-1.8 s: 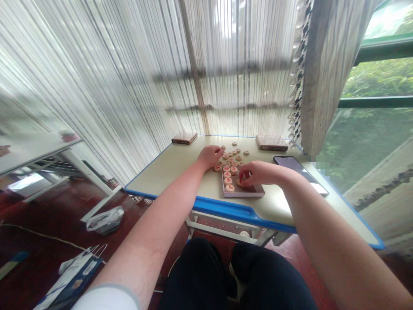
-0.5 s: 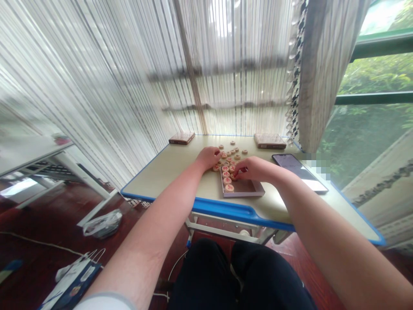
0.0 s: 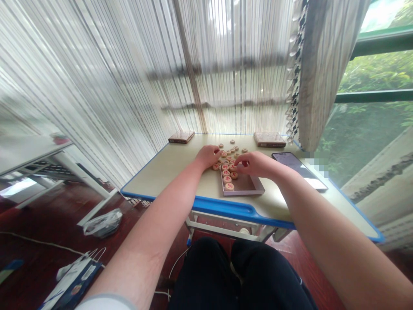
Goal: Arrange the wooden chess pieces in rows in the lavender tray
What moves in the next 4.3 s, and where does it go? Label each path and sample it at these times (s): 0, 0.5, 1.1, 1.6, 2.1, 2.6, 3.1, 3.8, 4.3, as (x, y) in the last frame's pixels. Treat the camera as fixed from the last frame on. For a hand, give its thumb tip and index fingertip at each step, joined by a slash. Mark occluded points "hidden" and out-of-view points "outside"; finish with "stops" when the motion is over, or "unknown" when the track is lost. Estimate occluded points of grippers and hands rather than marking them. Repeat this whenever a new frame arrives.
round wooden chess piece: hidden hidden hidden hidden (244, 159) (246, 160) (246, 160) (244, 168) (244, 173)
right hand: (237, 170)/(236, 167) (237, 181)/(235, 184) (236, 177)/(235, 179) (235, 157)/(231, 156) (241, 151)/(242, 162) (245, 159)/(243, 159) (242, 159)/(246, 160) (243, 170)/(243, 168) (244, 176)/(244, 174)

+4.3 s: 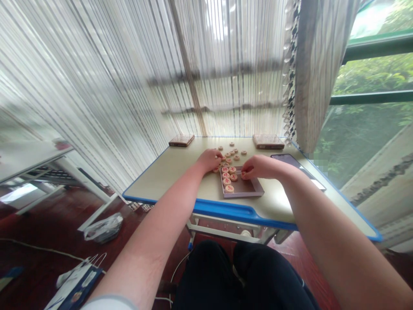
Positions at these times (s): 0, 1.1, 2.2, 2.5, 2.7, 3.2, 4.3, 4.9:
round wooden chess piece: (243, 175) (233, 177) stops
round wooden chess piece: hidden hidden hidden hidden hidden (219, 158) (222, 161) (233, 158)
left hand: (220, 159)/(223, 159) (220, 159)/(223, 160) (221, 160)/(227, 159) (222, 159)/(227, 158) (220, 156)/(225, 155) (223, 159)/(225, 158) (227, 158)/(225, 151) (234, 159)/(234, 153)
right hand: (244, 178)/(244, 176) (236, 178)/(235, 174) (234, 178)/(238, 177) (235, 178)/(237, 173) (236, 176)/(238, 172) (239, 168)/(238, 167) (237, 169)/(236, 167) (236, 163)/(234, 158)

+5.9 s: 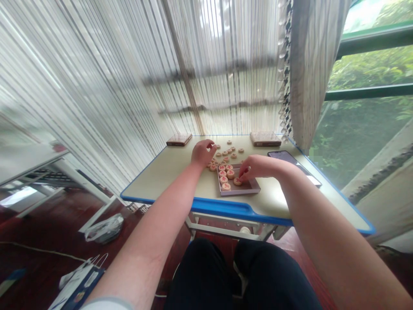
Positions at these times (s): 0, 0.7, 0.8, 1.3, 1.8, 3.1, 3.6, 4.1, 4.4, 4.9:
round wooden chess piece: hidden hidden hidden hidden (221, 159) (230, 153) (231, 154) (232, 170) (232, 179) (231, 180)
left hand: (215, 146)/(214, 145) (217, 148)/(216, 149) (217, 148)/(216, 149) (224, 157)/(228, 156) (224, 159)/(222, 160) (231, 156)/(230, 150) (231, 156)/(230, 150) (220, 157)/(221, 153) (220, 156)/(221, 153) (217, 155)/(219, 154)
right hand: (240, 181)/(241, 179) (234, 183)/(240, 181) (235, 183)/(240, 181) (238, 170)/(240, 170) (242, 152)/(244, 146) (234, 160)/(231, 152) (232, 159)/(231, 153) (235, 171)/(233, 165) (236, 186)/(234, 179) (235, 185)/(235, 180)

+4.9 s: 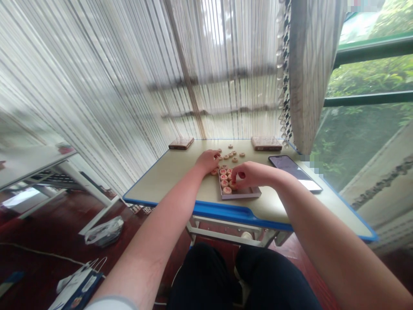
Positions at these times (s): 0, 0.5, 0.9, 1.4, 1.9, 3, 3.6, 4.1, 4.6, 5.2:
round wooden chess piece: hidden (213, 171) (213, 168) (216, 160) (225, 156) (241, 180) (241, 189) (237, 191) stops
left hand: (218, 158)/(220, 157) (217, 168)/(219, 160) (216, 169)/(217, 160) (218, 163)/(217, 158) (226, 158)/(223, 155) (216, 156)/(216, 154) (217, 157)/(218, 156) (218, 159)/(218, 157) (212, 159)/(212, 160) (214, 165)/(211, 165)
right hand: (236, 188)/(236, 184) (236, 170)/(236, 169) (241, 156)/(243, 156) (240, 156)/(242, 155) (237, 158)/(237, 156) (241, 183)/(242, 180) (244, 191)/(244, 187) (240, 191)/(241, 189) (239, 193)/(241, 188) (238, 190)/(241, 186)

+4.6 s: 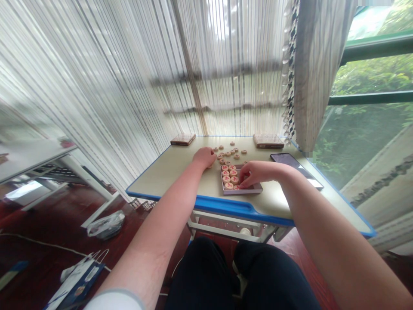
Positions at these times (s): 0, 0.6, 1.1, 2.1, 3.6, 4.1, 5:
round wooden chess piece: hidden (213, 162) (226, 153) (235, 178) (234, 184) stops
left hand: (214, 155)/(213, 157) (216, 162)/(213, 161) (227, 153)/(226, 149) (218, 145)/(218, 144) (219, 156)/(220, 153) (219, 157)/(220, 155) (214, 145)/(218, 143)
right hand: (241, 189)/(243, 185) (240, 185)/(242, 182) (237, 163)/(237, 158) (239, 181)/(236, 176) (241, 160)/(241, 161) (241, 163)/(240, 165) (257, 160)/(249, 154)

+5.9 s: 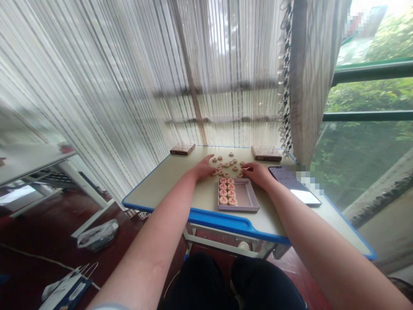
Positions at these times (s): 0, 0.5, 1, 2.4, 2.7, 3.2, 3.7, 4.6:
round wooden chess piece: (214, 159) (215, 161) hidden (231, 163) (233, 165) (239, 183) stops
left hand: (215, 169)/(214, 155) (214, 161)/(216, 160) unknown
right hand: (243, 171)/(242, 169) (245, 169)/(241, 167) (243, 170)/(240, 168) (236, 169)/(233, 162) (233, 169)/(231, 163) (238, 188)/(237, 185) (239, 188)/(236, 187) (239, 176)/(235, 172)

